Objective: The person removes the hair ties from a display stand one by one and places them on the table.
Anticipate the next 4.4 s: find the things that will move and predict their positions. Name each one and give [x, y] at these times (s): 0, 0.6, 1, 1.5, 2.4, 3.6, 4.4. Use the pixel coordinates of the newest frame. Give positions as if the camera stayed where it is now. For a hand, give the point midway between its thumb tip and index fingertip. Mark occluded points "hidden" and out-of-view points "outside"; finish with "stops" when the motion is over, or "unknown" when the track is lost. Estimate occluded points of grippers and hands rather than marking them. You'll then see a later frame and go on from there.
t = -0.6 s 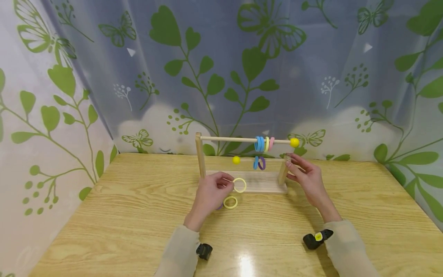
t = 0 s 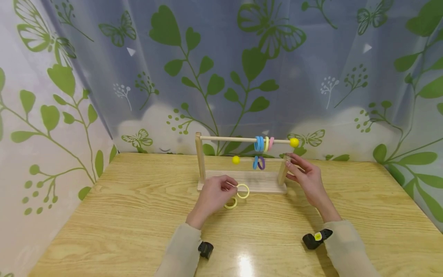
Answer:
yellow hair tie: [242, 191] [243, 197] [244, 198] [245, 200] [248, 202] stops
left hand: [236, 185] [237, 189] [238, 191] [239, 192] [240, 190] [248, 171] [253, 168]

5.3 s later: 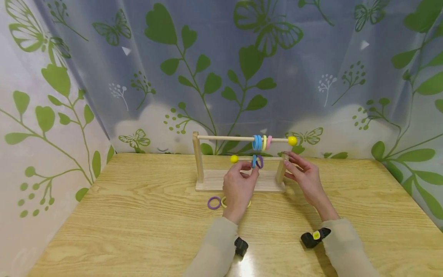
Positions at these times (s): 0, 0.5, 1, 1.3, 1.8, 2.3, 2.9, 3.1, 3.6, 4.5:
blue hair tie: [254, 162] [254, 161] [253, 160] [250, 160] [248, 159] [245, 159] [243, 159] [242, 159] [239, 158] [235, 158]
left hand: [253, 165] [253, 164] [252, 163] [250, 163] [248, 163] [245, 163] [243, 163] [242, 163] [239, 162] [234, 162]

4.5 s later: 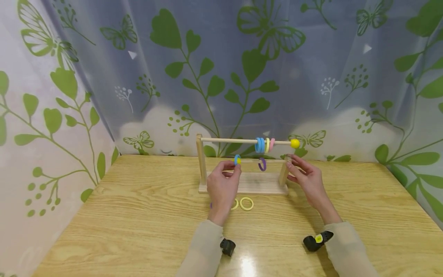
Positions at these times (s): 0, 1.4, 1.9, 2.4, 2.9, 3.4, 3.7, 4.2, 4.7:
blue hair tie: [237, 160] [228, 160] [234, 162] [240, 166] [245, 172] [251, 178] [254, 181] [256, 183] [257, 185]
left hand: [237, 163] [226, 161] [229, 162] [235, 165] [240, 169] [246, 175] [247, 177] [250, 180] [251, 180]

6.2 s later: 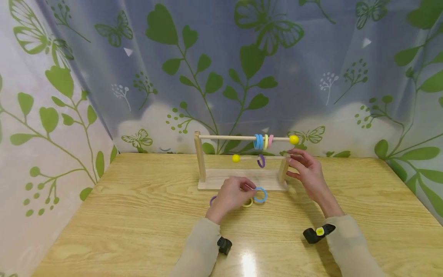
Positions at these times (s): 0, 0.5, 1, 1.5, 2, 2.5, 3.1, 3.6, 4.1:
left hand: [255, 188] [255, 190] [254, 188] [254, 178] [255, 171] [259, 166] [262, 164] stops

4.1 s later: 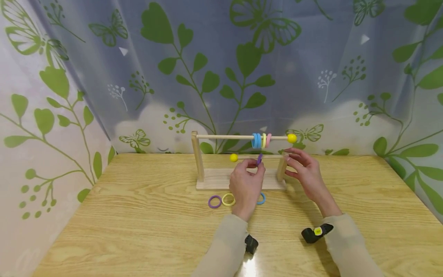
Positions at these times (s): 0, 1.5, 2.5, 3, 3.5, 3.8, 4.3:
purple hair tie: [260, 159] [253, 158] [247, 158] [242, 158] [239, 157] [238, 157] [235, 156]
left hand: [259, 162] [253, 160] [246, 160] [243, 160] [240, 160] [238, 159] [235, 159]

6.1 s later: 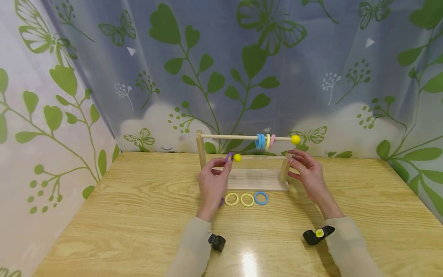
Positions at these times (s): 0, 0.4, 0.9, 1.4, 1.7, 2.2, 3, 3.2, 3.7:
purple hair tie: [230, 157] [225, 163] [225, 166] [227, 172] [225, 177] [225, 186] [225, 197] [226, 200] [225, 206]
left hand: [229, 160] [223, 161] [222, 164] [223, 168] [222, 172] [222, 180] [224, 191] [225, 193] [226, 199]

